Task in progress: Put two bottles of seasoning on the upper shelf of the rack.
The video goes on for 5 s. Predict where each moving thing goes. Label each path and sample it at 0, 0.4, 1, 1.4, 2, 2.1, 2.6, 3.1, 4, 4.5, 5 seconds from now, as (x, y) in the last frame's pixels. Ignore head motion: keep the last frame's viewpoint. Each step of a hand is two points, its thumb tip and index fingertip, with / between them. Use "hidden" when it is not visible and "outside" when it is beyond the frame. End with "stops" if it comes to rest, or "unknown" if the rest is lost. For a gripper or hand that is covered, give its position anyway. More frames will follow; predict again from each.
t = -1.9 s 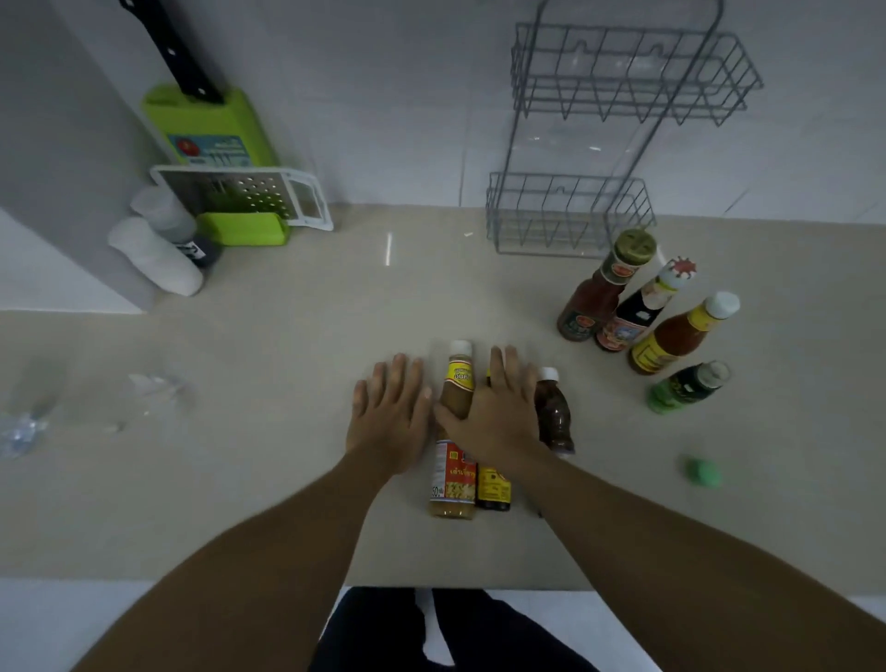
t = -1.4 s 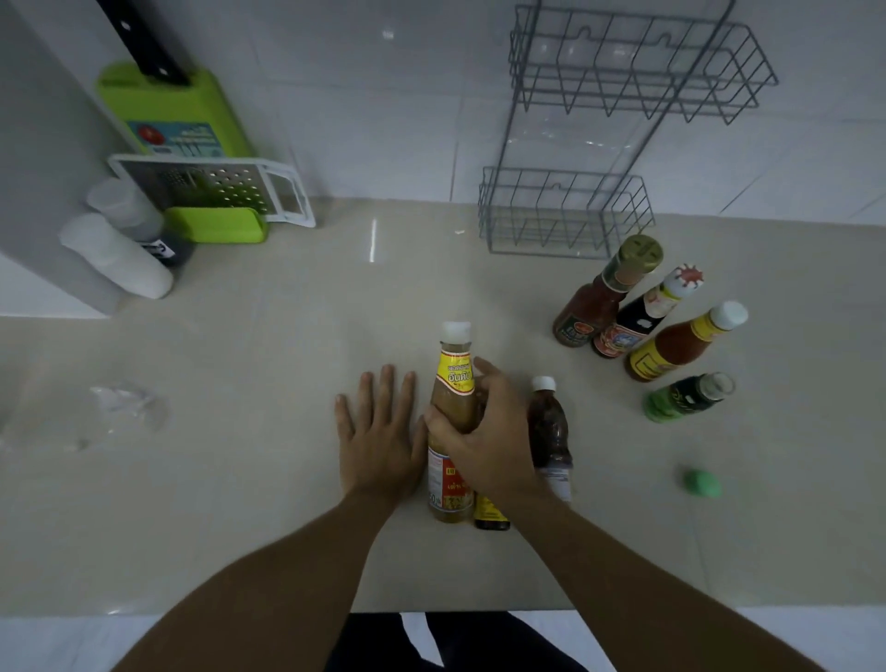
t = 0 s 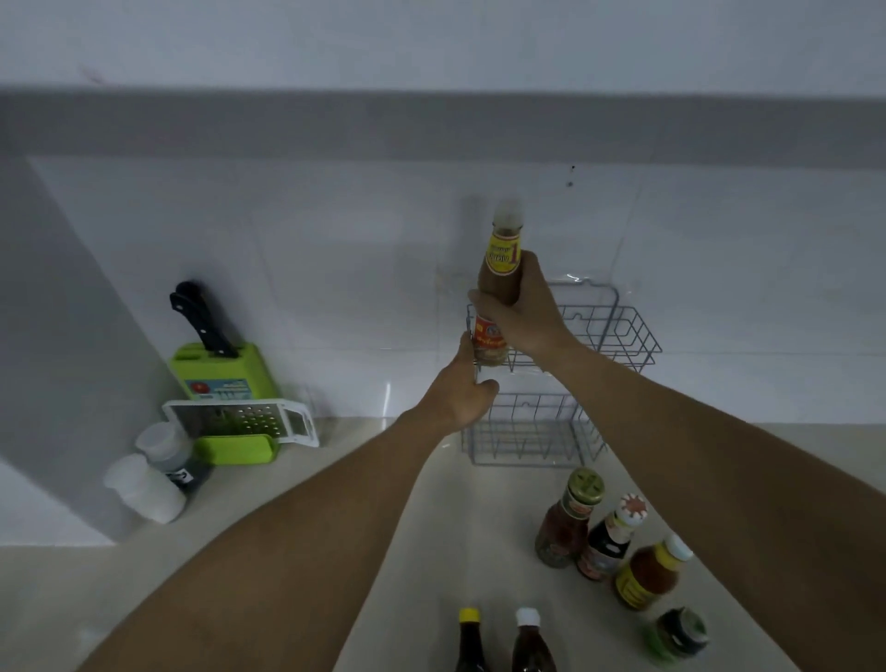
Maggi bottle with yellow cap: (471, 654) (471, 654) (471, 654) (471, 654) outside outside (550, 324) (533, 310) stops
dark plastic sauce bottle with white cap: (532, 654) (532, 654) (532, 654) (532, 654) (532, 654) (532, 654) (532, 654) (532, 654) (532, 654) outside outside
left hand: (493, 383)/(467, 329) (495, 381)/(473, 326) (450, 491)/(423, 449) (443, 645)/(428, 586) (443, 633)/(426, 578) (437, 610)/(425, 561) (485, 396)/(454, 348) (498, 382)/(473, 329) (485, 468)/(453, 422) (481, 640)/(457, 582) (466, 662)/(452, 595)
right hand: (472, 296)/(497, 266) (477, 320)/(495, 296) (452, 461)/(472, 440) (446, 665)/(490, 634) (446, 660)/(486, 631) (445, 640)/(478, 612) (535, 306)/(556, 291) (520, 313)/(534, 284) (500, 423)/(517, 367) (508, 658)/(534, 616) (474, 667)/(504, 650)

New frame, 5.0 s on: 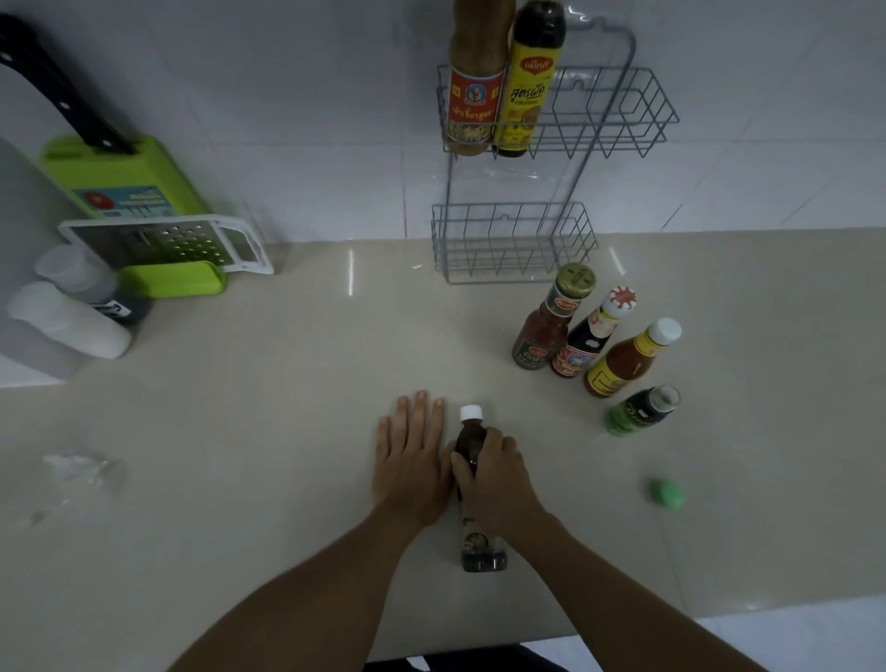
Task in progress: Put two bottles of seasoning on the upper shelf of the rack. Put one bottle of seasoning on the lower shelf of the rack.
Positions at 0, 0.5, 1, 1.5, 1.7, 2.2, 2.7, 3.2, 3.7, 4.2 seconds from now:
dark plastic sauce bottle with white cap: (478, 490) (484, 406) outside outside (587, 45) (581, 54) stops
red sauce bottle with gold cap: (550, 321) (550, 321) (550, 321) (550, 321) (550, 321) (550, 321) (561, 319) (545, 267) (509, 280) (498, 288)
left hand: (448, 448)/(432, 399) (448, 393)/(425, 352) (486, 170)/(446, 101) (490, 169)/(455, 89) (491, 170)/(454, 91) (491, 224)/(437, 166) (568, 327)/(563, 309) (553, 287)/(547, 267) (518, 295)/(506, 291) (508, 298)/(500, 291)
right hand: (456, 451)/(483, 437) (468, 375)/(476, 340) outside outside (582, 28)/outside (593, 68)/(660, 12) (551, 291)/(555, 269) (533, 224)/(538, 215) (477, 210)/(521, 230) (475, 222)/(515, 229)

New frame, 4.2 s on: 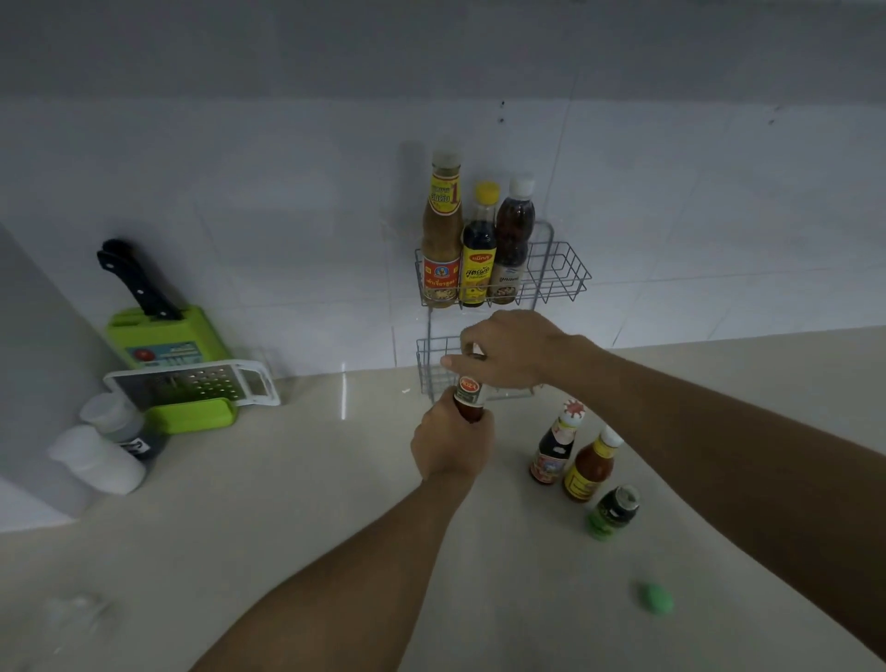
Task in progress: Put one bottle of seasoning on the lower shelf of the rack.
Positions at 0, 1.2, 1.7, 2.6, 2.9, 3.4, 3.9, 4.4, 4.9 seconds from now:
red sauce bottle with gold cap: (468, 406) (464, 414) (464, 406) (462, 377) (462, 333) (437, 349) stops
dark sauce bottle with red-and-white cap: (555, 445) (555, 445) (555, 445) (555, 445) (555, 445) (555, 445) (555, 445) (555, 445) (544, 416)
left hand: (480, 413)/(473, 408) (475, 421)/(467, 416) (475, 413)/(466, 408) (481, 405)/(441, 366) (444, 393)/(417, 364) (444, 401)/(433, 367) (448, 401)/(435, 384) (569, 471)/(558, 415) (554, 438)/(544, 423)
right hand: (446, 358)/(478, 359) (444, 356)/(483, 369) (443, 352)/(485, 364) (456, 381)/(458, 349) (458, 346)/(460, 321) (434, 338)/(438, 314) (437, 343)/(445, 318) (541, 383)/(545, 362) (539, 356)/(572, 389)

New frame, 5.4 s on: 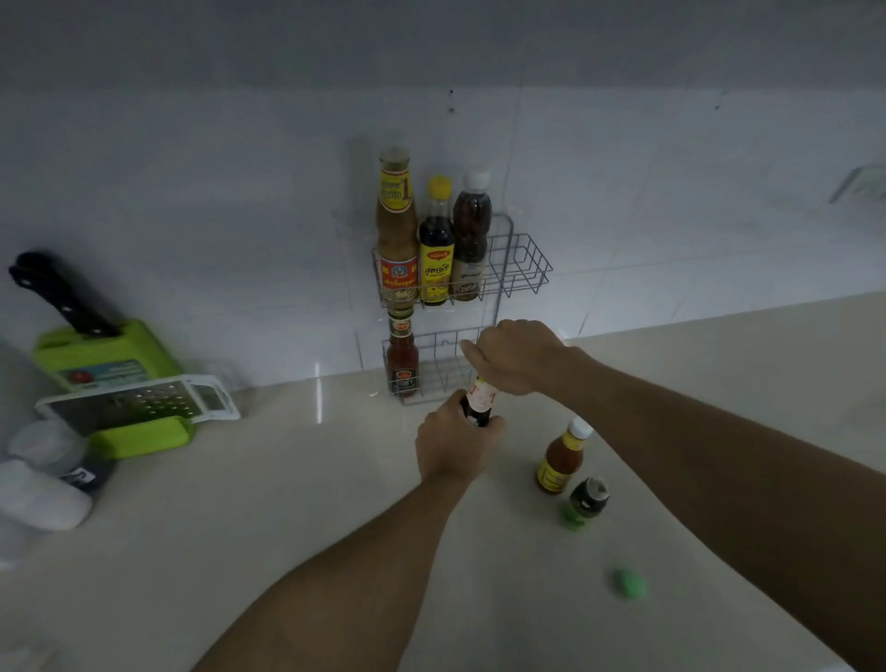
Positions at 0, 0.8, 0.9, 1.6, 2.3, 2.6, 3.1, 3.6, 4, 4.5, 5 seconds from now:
dark sauce bottle with red-and-white cap: (476, 412) (471, 415) (471, 421) (463, 409) (462, 408) (455, 409) (447, 383) (438, 339) (433, 349) stops
left hand: (495, 418)/(478, 415) (491, 425)/(477, 421) (490, 429)/(475, 428) (484, 419)/(470, 417) (481, 418)/(466, 419) (480, 420)/(454, 406) (474, 405)/(430, 374) (417, 398)/(385, 373) (419, 410)/(402, 376) (430, 407)/(411, 394) (576, 487)/(573, 440)
right hand: (461, 341)/(498, 357) (464, 344)/(491, 361) (452, 350)/(496, 372) (455, 347)/(480, 367) (438, 350)/(478, 373) (432, 357)/(476, 381) (440, 398)/(441, 366) (438, 346)/(441, 326) (433, 350)/(438, 341) (447, 350)/(458, 327) (545, 409)/(556, 401)

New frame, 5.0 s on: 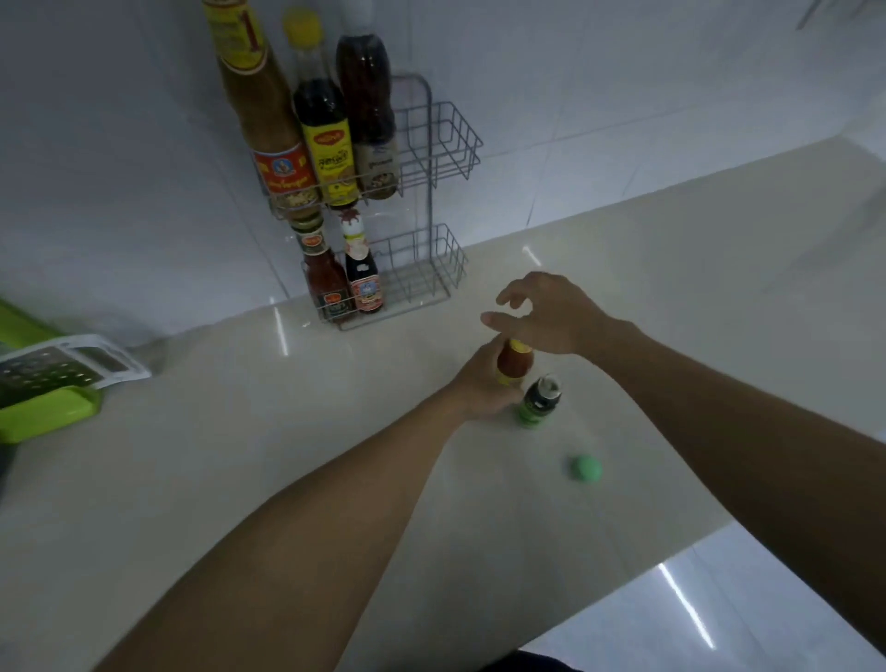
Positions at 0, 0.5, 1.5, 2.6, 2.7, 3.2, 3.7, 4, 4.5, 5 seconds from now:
orange chili sauce bottle with yellow label: (514, 360) (485, 344) (425, 369) (426, 379) (417, 378) (417, 372) (401, 341) (404, 309) (384, 248) (388, 256)
left hand: (525, 389)/(520, 341) (502, 365)/(495, 346) (456, 385)/(431, 380) (451, 400)/(427, 392) (448, 397)/(423, 391) (444, 391)/(418, 385) (443, 358)/(396, 341) (421, 352)/(367, 301) (361, 327)/(302, 297) (361, 328)/(328, 300)
right hand: (484, 315)/(497, 304) (468, 311)/(495, 316) (402, 312)/(438, 322) (398, 317)/(456, 338) (389, 332)/(427, 343) (395, 316)/(431, 333) (383, 365)/(387, 342) (398, 320)/(409, 293) (380, 259)/(388, 243) (380, 254)/(391, 243)

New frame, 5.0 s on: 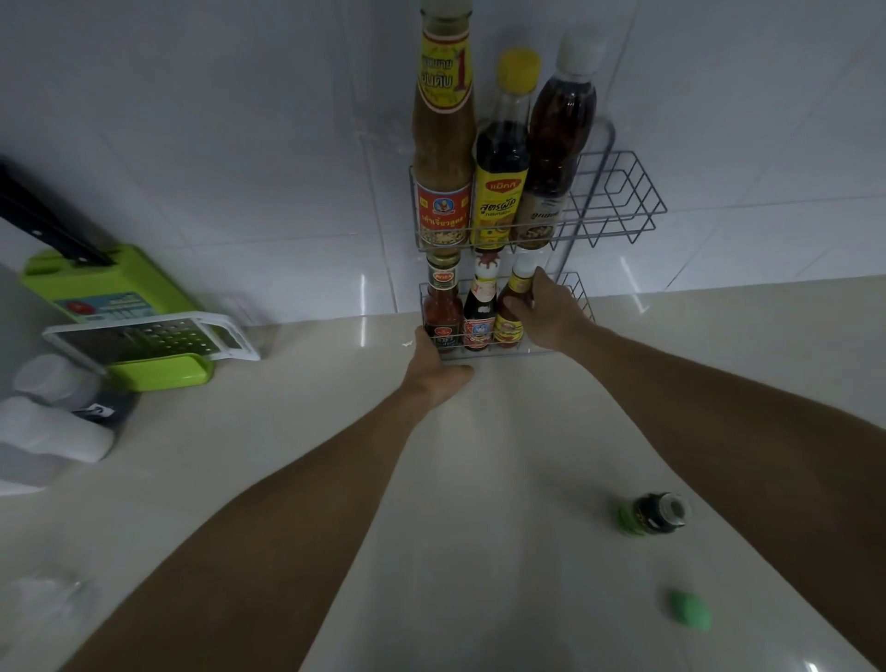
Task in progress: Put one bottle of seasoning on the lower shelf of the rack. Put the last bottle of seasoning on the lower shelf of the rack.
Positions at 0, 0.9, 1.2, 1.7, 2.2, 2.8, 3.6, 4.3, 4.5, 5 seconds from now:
small dark bottle with green label: (651, 514) (651, 514) (647, 516) (642, 510) (614, 468) (588, 474) (585, 466) (583, 462) (574, 456) (547, 413)
green bottle cap: (689, 610) (689, 610) (689, 610) (692, 568) (684, 444) (620, 469) (618, 440) (623, 431) (613, 425) (568, 396)
left hand: (468, 369)/(440, 329) (653, 552)/(654, 466) (656, 538)/(668, 504) (658, 541)/(651, 517) (637, 491)/(615, 476) (608, 493)/(590, 476) (605, 485)/(591, 464) (606, 486)/(593, 462) (599, 479)/(585, 450) (573, 447)/(535, 379)
right hand: (508, 298)/(520, 287) (684, 416)/(695, 385) (693, 532)/(702, 502) (677, 573)/(681, 550) (674, 463)/(668, 423) (585, 434)/(644, 474) (587, 436)/(623, 448) (577, 425)/(630, 447) (568, 421)/(617, 444) (549, 425)/(556, 391)

